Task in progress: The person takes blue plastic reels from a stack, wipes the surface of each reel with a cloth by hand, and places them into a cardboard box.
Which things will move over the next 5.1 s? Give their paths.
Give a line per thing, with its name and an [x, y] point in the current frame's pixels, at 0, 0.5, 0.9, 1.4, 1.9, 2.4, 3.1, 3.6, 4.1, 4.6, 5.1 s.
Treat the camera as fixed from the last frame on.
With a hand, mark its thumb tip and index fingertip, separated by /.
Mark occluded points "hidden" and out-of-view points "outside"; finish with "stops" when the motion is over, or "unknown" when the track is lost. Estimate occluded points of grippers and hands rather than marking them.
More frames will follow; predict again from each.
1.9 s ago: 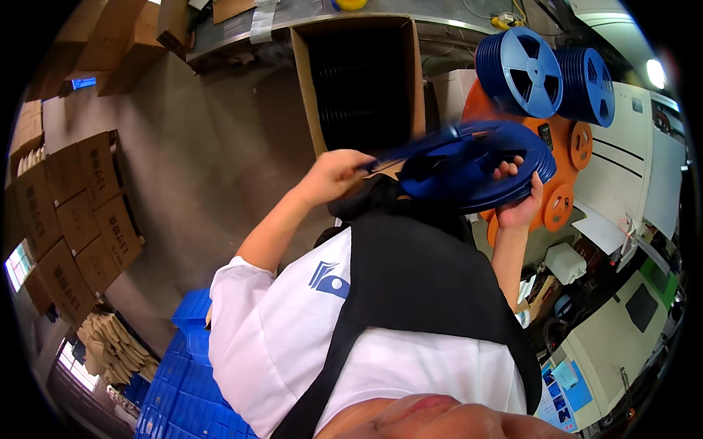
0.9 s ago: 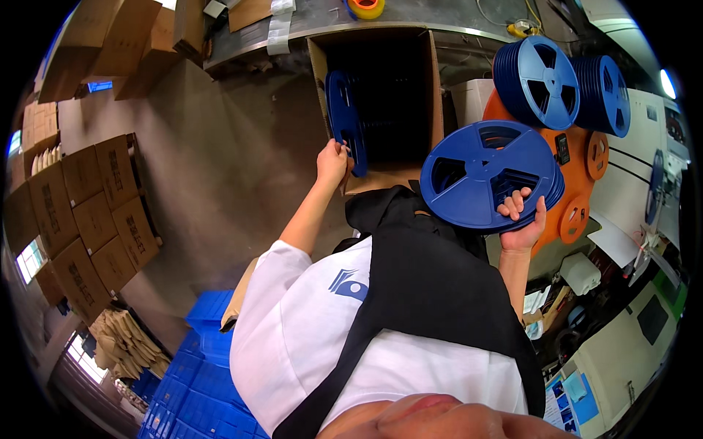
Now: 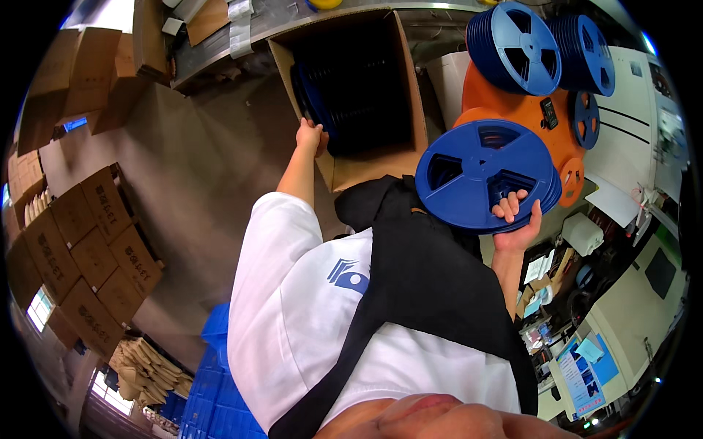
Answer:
blue plastic reel: [483, 170] [479, 154] [475, 158] [473, 165] [477, 168] [470, 166] [474, 152] [402, 95] [325, 118] [399, 105] [453, 144]
blue plastic reel: hidden hidden hidden hidden hidden hidden hidden [491, 179] [482, 169] [492, 171] [492, 164]
stack of blue plastic reels: [489, 177] [480, 159] [475, 163] [476, 170] [478, 172] [475, 170] [505, 163] [494, 180] [487, 173] [494, 173] [510, 177]
brown cloth: [322, 142] [368, 142] [362, 146] [399, 118] [485, 152] [383, 127] [361, 157] [342, 183] [335, 175] [335, 184] [358, 196]
left hand: [319, 124]/[313, 123] [385, 174]/[410, 155] [375, 184]/[401, 168] [403, 123]/[402, 104] [471, 154]/[475, 150] [385, 130]/[380, 127] [391, 196]/[407, 179] [340, 155]/[349, 146] [325, 153]/[329, 148] [333, 158]/[342, 151] [367, 169]/[380, 167]
right hand: [540, 201]/[524, 196] [562, 216]/[541, 211] [558, 214]/[538, 210] [557, 220]/[533, 218] [553, 223]/[525, 224] [553, 220]/[529, 218] [569, 188]/[540, 174] [545, 187]/[529, 183] [538, 184]/[522, 182] [538, 184]/[522, 179] [540, 196]/[520, 175]

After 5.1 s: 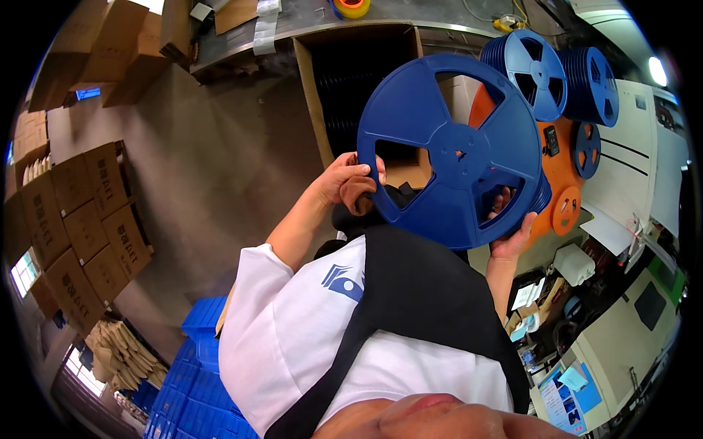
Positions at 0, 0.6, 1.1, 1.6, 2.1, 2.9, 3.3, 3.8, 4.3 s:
blue plastic reel: [454, 154] [461, 171] [465, 172] [463, 171] [461, 171] [463, 169] [456, 158] [445, 148] [437, 160]
blue plastic reel: [490, 178] [490, 169] [487, 170] [486, 171] [487, 171] [488, 176] [483, 175] [478, 173] [472, 171]
stack of blue plastic reels: [506, 192] [498, 178] [494, 182] [493, 180] [493, 180] [493, 184] [496, 190] [490, 176] [480, 170]
brown cloth: [357, 193] [344, 86] [410, 89] [407, 102] [400, 87] [369, 116] [371, 148] [353, 147] [446, 198]
left hand: [369, 168]/[381, 168] [320, 75]/[350, 69] [418, 107]/[419, 86] [406, 112]/[411, 83] [411, 104]/[408, 99] [377, 123]/[384, 125] [355, 142]/[383, 147] [357, 146]/[368, 143] [436, 199]/[451, 170]
right hand: [534, 212]/[516, 191] [528, 241]/[525, 204] [532, 232]/[525, 200] [532, 227]/[523, 201] [532, 225]/[522, 200] [531, 229]/[524, 197] [533, 205]/[522, 179] [530, 188]/[512, 161] [513, 190]/[499, 167]

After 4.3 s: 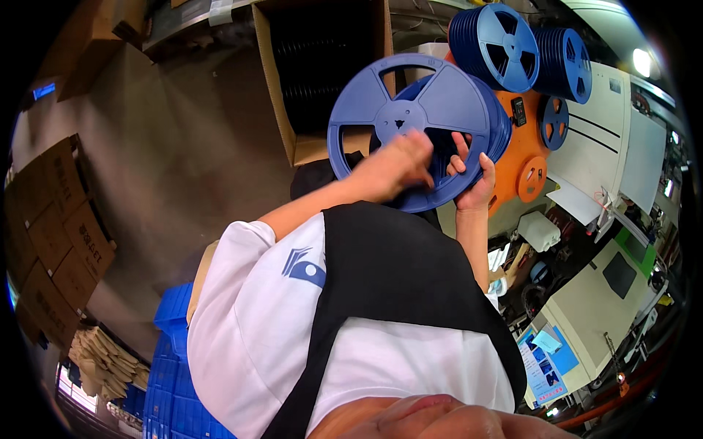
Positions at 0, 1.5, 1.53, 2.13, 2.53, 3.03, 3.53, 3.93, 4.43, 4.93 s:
blue plastic reel: [404, 126] [411, 104] [410, 103] [270, 84] [268, 72] [272, 69] hidden hidden hidden hidden
blue plastic reel: [442, 137] hidden hidden [432, 146] [434, 148] [439, 158] [477, 129] [434, 127] [431, 132] [445, 112]
stack of blue plastic reels: [450, 137] [456, 143] [457, 142] [437, 150] [438, 153] [442, 162] [481, 136] [436, 131] [433, 137] [446, 121]
brown cloth: [415, 165] [302, 143] [300, 143] [277, 127] [281, 111] [271, 95] [290, 126] [376, 76] [430, 139] [358, 160]
left hand: [404, 166]/[421, 136] [304, 104]/[338, 121] [304, 102]/[338, 122] [270, 112]/[268, 101] [273, 93]/[263, 88] [269, 84]/[267, 73] [284, 114]/[285, 110] [374, 92]/[379, 65] [415, 142]/[436, 134] [355, 162]/[382, 139]
right hand: [486, 158]/[470, 135] [487, 160]/[476, 134] [487, 160]/[475, 133] [470, 158]/[459, 146] [469, 168]/[460, 157] [473, 179]/[465, 169] [526, 186]/[516, 177] [514, 205]/[496, 199] [507, 201]/[490, 196] [534, 171]/[518, 167]

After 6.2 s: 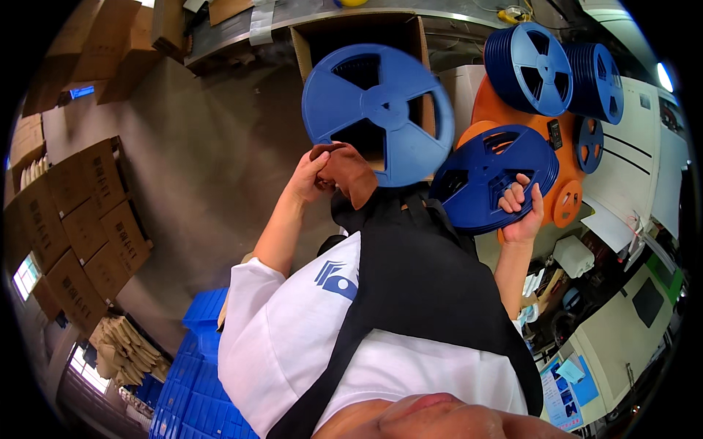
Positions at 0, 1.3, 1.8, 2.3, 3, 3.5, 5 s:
blue plastic reel: [381, 112] [313, 92] [309, 87] hidden hidden hidden hidden
blue plastic reel: [490, 173] [489, 192] [488, 191] [487, 180] [453, 165] [465, 159] [380, 134]
stack of blue plastic reels: [494, 179] [498, 190] [498, 188] [499, 180] [465, 169] [479, 167] [547, 73]
brown cloth: [348, 173] [324, 106] [319, 109] [316, 158] [502, 136] [410, 126] [379, 188]
left hand: [330, 152]/[340, 148] [315, 94]/[316, 91] [309, 107]/[307, 100] [306, 150]/[308, 146] [467, 172]/[478, 163] [405, 177]/[422, 161] [363, 195]/[355, 182]
right hand: [537, 185]/[520, 176] [531, 209]/[518, 199] [527, 206]/[514, 196] [533, 196]/[521, 181] [545, 225]/[519, 220] [553, 217]/[531, 209] [507, 87]/[522, 77]

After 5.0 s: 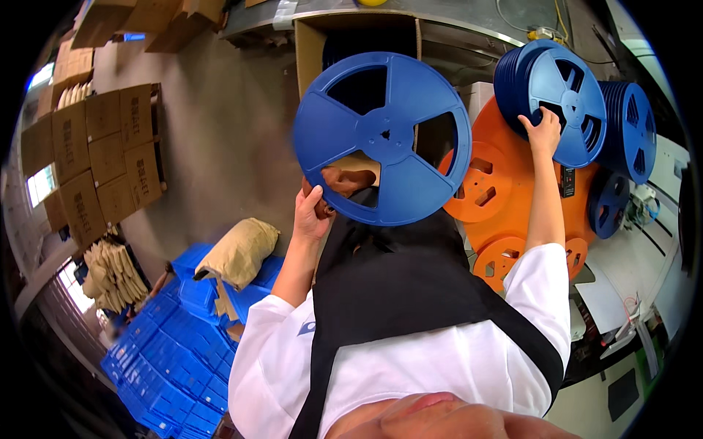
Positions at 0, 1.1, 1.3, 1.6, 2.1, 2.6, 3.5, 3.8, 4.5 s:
blue plastic reel: [384, 136] [347, 121] [332, 124] [313, 152] [322, 106] [331, 94] [337, 74] stops
brown cloth: [342, 182] [282, 150] [280, 150] [284, 191] [315, 127] [319, 109] [311, 189] [311, 194] [319, 194]
left hand: [321, 184]/[322, 170] [265, 148]/[274, 142] [259, 155]/[266, 149] [266, 203]/[274, 193] [316, 144]/[308, 131] [324, 120]/[317, 104] [322, 190]/[322, 187] [321, 199]/[320, 194] [326, 201]/[325, 190]
right hand: [524, 116]/[544, 109] [403, 127]/[407, 110] [399, 114]/[405, 99] [364, 86]/[355, 67] [360, 89]/[354, 69] [358, 86]/[349, 66] [426, 151]/[434, 139] [429, 148]/[434, 140] [428, 142]/[427, 132]

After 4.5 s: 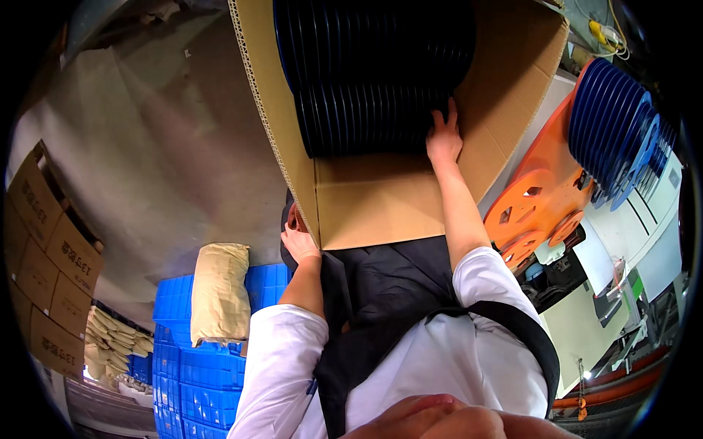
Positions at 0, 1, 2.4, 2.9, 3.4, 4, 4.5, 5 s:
right hand: [435, 126]/[434, 112] [417, 120]/[413, 113] [384, 117]/[381, 113] [372, 119]/[369, 113] [363, 121]/[359, 117] [346, 119]/[344, 115] [336, 119]/[332, 116] [322, 124]/[330, 113]

